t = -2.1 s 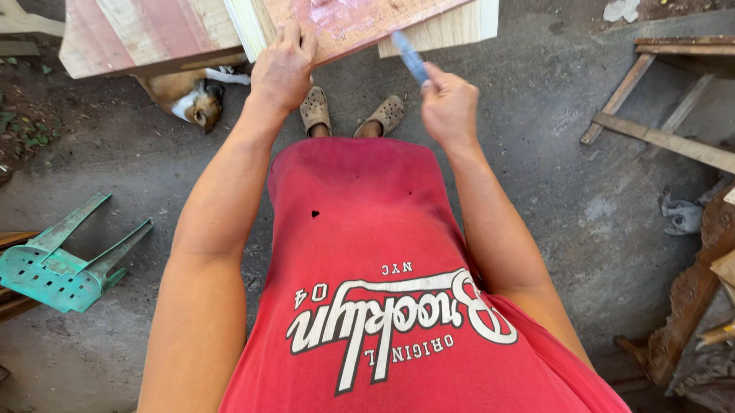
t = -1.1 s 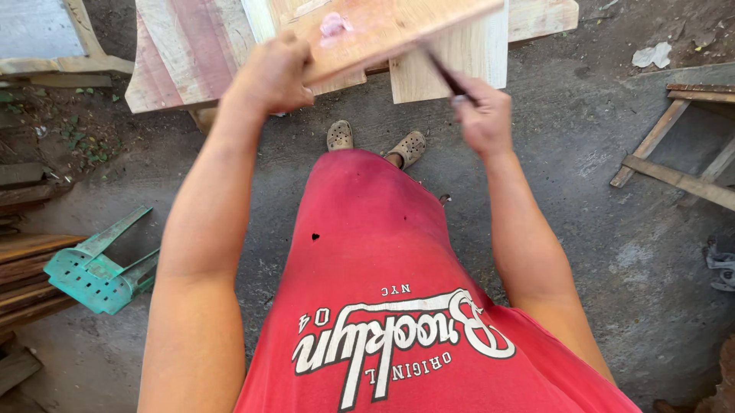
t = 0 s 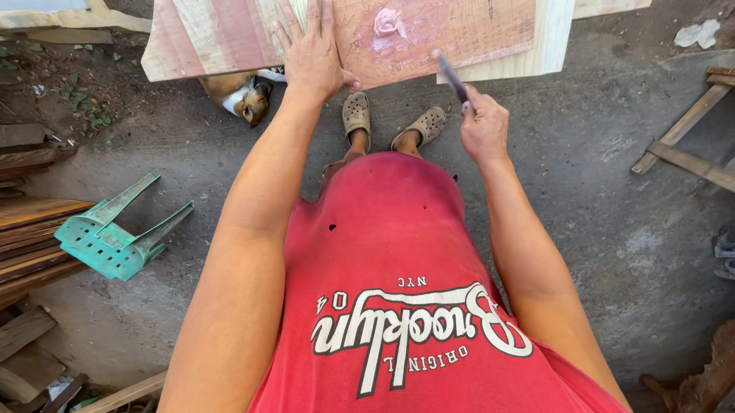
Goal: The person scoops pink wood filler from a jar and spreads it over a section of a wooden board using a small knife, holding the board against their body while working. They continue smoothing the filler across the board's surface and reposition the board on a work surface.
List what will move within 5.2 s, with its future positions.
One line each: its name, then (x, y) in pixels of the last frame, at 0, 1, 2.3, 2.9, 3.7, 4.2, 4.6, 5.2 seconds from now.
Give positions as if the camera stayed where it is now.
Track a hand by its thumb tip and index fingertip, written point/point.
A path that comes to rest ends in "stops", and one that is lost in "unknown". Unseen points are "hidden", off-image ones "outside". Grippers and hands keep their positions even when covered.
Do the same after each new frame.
reddish mixing board with pink filler: (436, 30) (497, 38) (508, 40) (511, 48) (512, 47) (514, 42) (513, 52) (513, 49)
small metal knife: (454, 80) (470, 60) (478, 78) (479, 63) (501, 68) (466, 89) (494, 58) (509, 66)
left hand: (357, 85)/outside (412, 91)/(391, 4) (420, 88)/(406, 12) (420, 88)/(403, 13) (423, 97)/(406, 18) (420, 75)/(409, 14) (422, 91)/(406, 15) (423, 80)/(407, 12)
right hand: (471, 102)/(466, 82) (479, 86)/(480, 73) (484, 96)/(485, 82) (492, 82)/(485, 74) (493, 89)/(489, 81) (486, 100)/(485, 89) (491, 83)/(491, 81) (501, 91)/(501, 92)

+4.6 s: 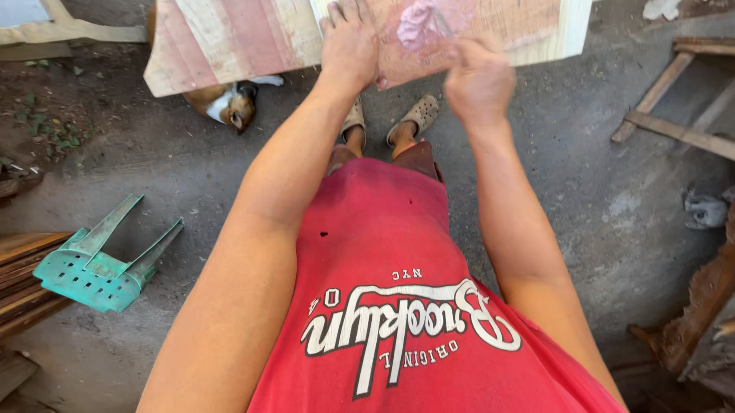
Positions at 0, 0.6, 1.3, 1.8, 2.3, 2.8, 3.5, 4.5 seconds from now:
reddish mixing board with pink filler: (465, 26) (465, 22) (465, 21) (464, 22) (464, 25) (464, 8) outside (348, 40)
small metal knife: (447, 32) (463, 40) (441, 62) (461, 55) (465, 32) (455, 57) (487, 76) (456, 72)
left hand: (379, 74)/outside (378, 62)/outside (381, 82)/outside (384, 83)/outside (380, 73)/outside (378, 56)/outside (355, 74)/(326, 33) (309, 93)/(310, 88)
right hand: (447, 59)/(446, 56) (457, 66)/(458, 67) (459, 89)/(459, 70) (457, 90)/(464, 64) (466, 69)/(460, 49) (468, 76)/(460, 59) (501, 99)/(499, 78) (471, 100)/(476, 72)

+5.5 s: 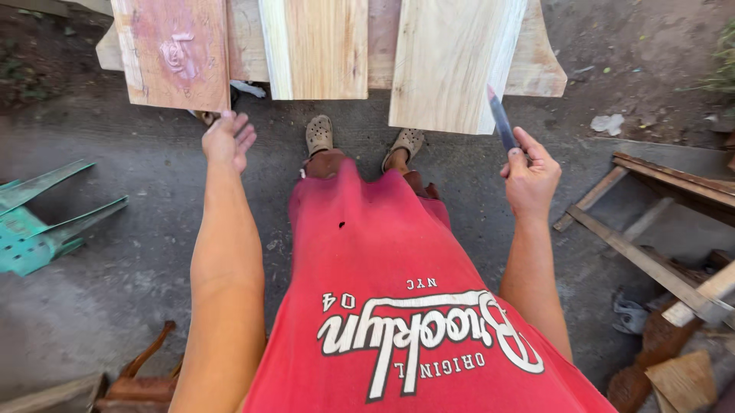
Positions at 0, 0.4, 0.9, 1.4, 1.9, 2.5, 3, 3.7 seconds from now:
small metal knife: (502, 119) (555, 113) (546, 97) (567, 83) (534, 102) (221, 58) (206, 56) (274, 40)
wide pale wooden plank: (457, 48) (457, 48) (465, 42) (466, 8) outside outside stops
left hand: (232, 109)/(238, 109) (318, 135)/(314, 130) (403, 110)/(397, 111) (361, 63)/(353, 50) (335, 1)/outside (191, 140)/(161, 114) (191, 119)/(153, 87) (189, 94)/(169, 68)
right hand: (514, 151)/(516, 131) (567, 138)/(568, 120) (565, 121)/(563, 103) (580, 110)/(581, 89) (554, 127)/(550, 110) (244, 66)/(237, 58) (232, 53)/(220, 48) (302, 57)/(296, 51)

